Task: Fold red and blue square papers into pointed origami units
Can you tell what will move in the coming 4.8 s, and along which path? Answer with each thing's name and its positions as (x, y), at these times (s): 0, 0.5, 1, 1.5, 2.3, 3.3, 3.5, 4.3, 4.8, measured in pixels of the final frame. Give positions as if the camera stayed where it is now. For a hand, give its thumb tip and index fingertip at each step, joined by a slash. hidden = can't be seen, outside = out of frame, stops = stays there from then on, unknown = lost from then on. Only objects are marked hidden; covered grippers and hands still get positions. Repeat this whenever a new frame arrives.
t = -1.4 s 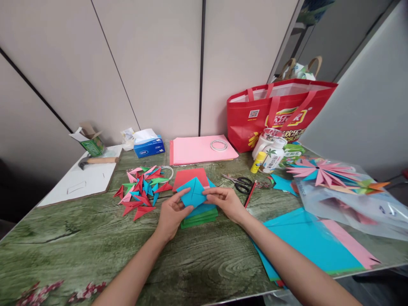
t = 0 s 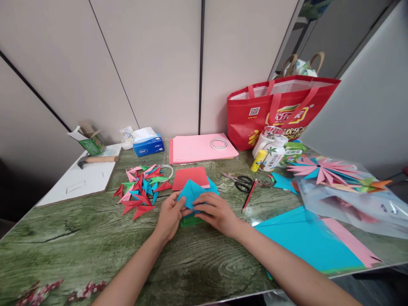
blue folded origami paper: (191, 195) (193, 192) (198, 198) (198, 198) (199, 198) (197, 200) (199, 200) (196, 198) (201, 211)
left hand: (189, 197)/(189, 194) (194, 204)/(194, 194) (195, 204)/(197, 197) (192, 202)/(190, 195) (194, 205)/(190, 199) (198, 207)/(195, 206) (198, 208)/(196, 207) (195, 204)/(192, 203) (199, 208)/(195, 201)
right hand: (198, 216)/(193, 211) (204, 203)/(199, 201) (202, 205)/(201, 201) (202, 205)/(200, 198) (202, 204)/(199, 199) (201, 209)/(197, 203) (200, 211)/(198, 203) (209, 210)/(198, 199) (204, 201)/(201, 189)

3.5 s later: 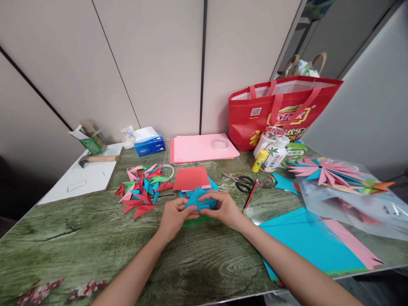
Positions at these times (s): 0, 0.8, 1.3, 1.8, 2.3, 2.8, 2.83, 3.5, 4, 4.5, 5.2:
blue folded origami paper: (200, 200) (197, 198) (202, 211) (197, 213) (192, 214) (199, 225) (199, 225) (199, 228) (197, 219) (199, 214) (197, 209)
left hand: (199, 208)/(196, 207) (196, 204)/(193, 203) (200, 208)/(196, 201) (197, 204)/(196, 212) (195, 203)/(194, 207) (206, 216)/(203, 222) (207, 216)/(203, 222) (207, 216)/(198, 224) (201, 207)/(193, 216) (203, 211)/(207, 211) (202, 208)/(205, 209)
right hand: (201, 211)/(199, 203) (210, 210)/(199, 199) (205, 201)/(202, 189) (204, 204)/(200, 200) (199, 216)/(191, 197) (202, 201)/(200, 203) (202, 202)/(200, 203) (201, 203)/(202, 209) (201, 216)/(199, 207) (203, 206)/(200, 203) (201, 206)/(199, 203)

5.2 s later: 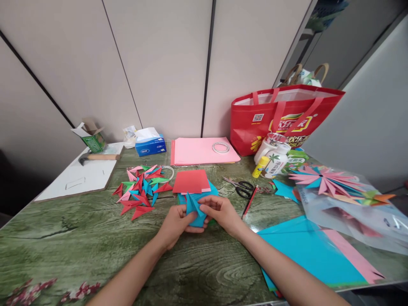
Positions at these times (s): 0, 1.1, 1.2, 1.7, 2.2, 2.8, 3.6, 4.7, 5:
blue folded origami paper: (196, 212) (194, 208) (194, 208) (195, 217) (197, 217) (198, 220) (201, 227) (198, 218) (195, 220)
left hand: (201, 212)/(204, 213) (198, 208)/(202, 210) (198, 209)/(202, 211) (201, 215)/(204, 221) (204, 222)/(205, 223) (205, 223)/(204, 225) (211, 225)/(213, 231) (205, 216)/(202, 215) (194, 205)/(191, 220)
right hand: (200, 210)/(199, 207) (203, 209)/(200, 208) (204, 210)/(199, 209) (196, 214)/(197, 203) (198, 218)/(199, 207) (195, 204)/(196, 208) (197, 199)/(199, 210) (197, 201)/(198, 208) (195, 203)/(197, 211)

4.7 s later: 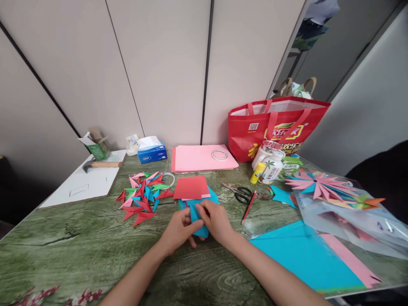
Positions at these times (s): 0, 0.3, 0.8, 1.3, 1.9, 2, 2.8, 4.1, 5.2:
blue folded origami paper: (199, 223) (197, 224) (192, 219) (195, 210) (195, 218) (195, 215) (196, 214) (197, 203) (198, 203)
left hand: (206, 221)/(203, 220) (195, 209)/(193, 224) (187, 203)/(183, 218) (190, 205)/(190, 212) (193, 210)/(192, 218) (192, 209)/(191, 216) (193, 210)/(195, 208) (193, 211)/(190, 208) (200, 215)/(195, 205)
right hand: (198, 206)/(199, 213) (196, 208)/(198, 216) (195, 210)/(202, 220) (199, 210)/(200, 204) (199, 211)/(201, 202) (199, 211)/(202, 204) (200, 211)/(198, 206) (202, 211)/(204, 206) (202, 211)/(204, 210)

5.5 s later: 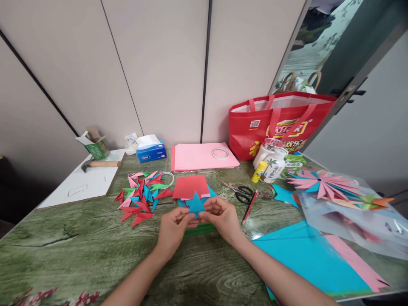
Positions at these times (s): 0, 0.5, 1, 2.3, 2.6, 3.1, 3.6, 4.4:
blue folded origami paper: (196, 206) (195, 206) (193, 210) (194, 211) (189, 218) (193, 212) (193, 210) (195, 213)
left hand: (197, 214)/(195, 215) (197, 213)/(196, 212) (196, 213)/(195, 208) (199, 217)/(197, 208) (197, 215)/(193, 219) (198, 213)/(195, 214) (196, 212)/(198, 212) (192, 206)/(196, 220)
right hand: (199, 215)/(204, 209) (198, 216)/(201, 213) (201, 216)/(201, 211) (197, 211)/(202, 219) (194, 218)/(199, 224) (198, 211)/(200, 220) (195, 217)/(199, 217) (197, 214)/(203, 219)

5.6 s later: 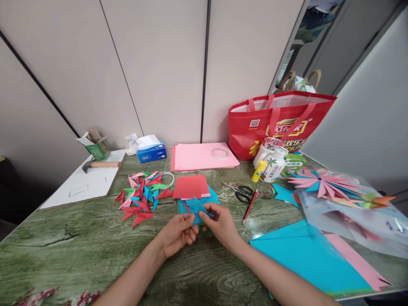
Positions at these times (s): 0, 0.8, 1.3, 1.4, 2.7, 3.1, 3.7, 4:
left hand: (199, 216)/(197, 223) (199, 215)/(196, 225) (200, 218)/(197, 226) (201, 218)/(197, 227) (196, 212)/(193, 216) (194, 209)/(193, 208) (194, 210)/(194, 210) (190, 207)/(192, 206)
right hand: (198, 213)/(201, 216) (196, 216)/(197, 214) (198, 215)/(198, 216) (197, 216)/(199, 217) (198, 220)/(196, 213) (198, 215)/(201, 212) (202, 209)/(204, 201) (201, 211)/(204, 208)

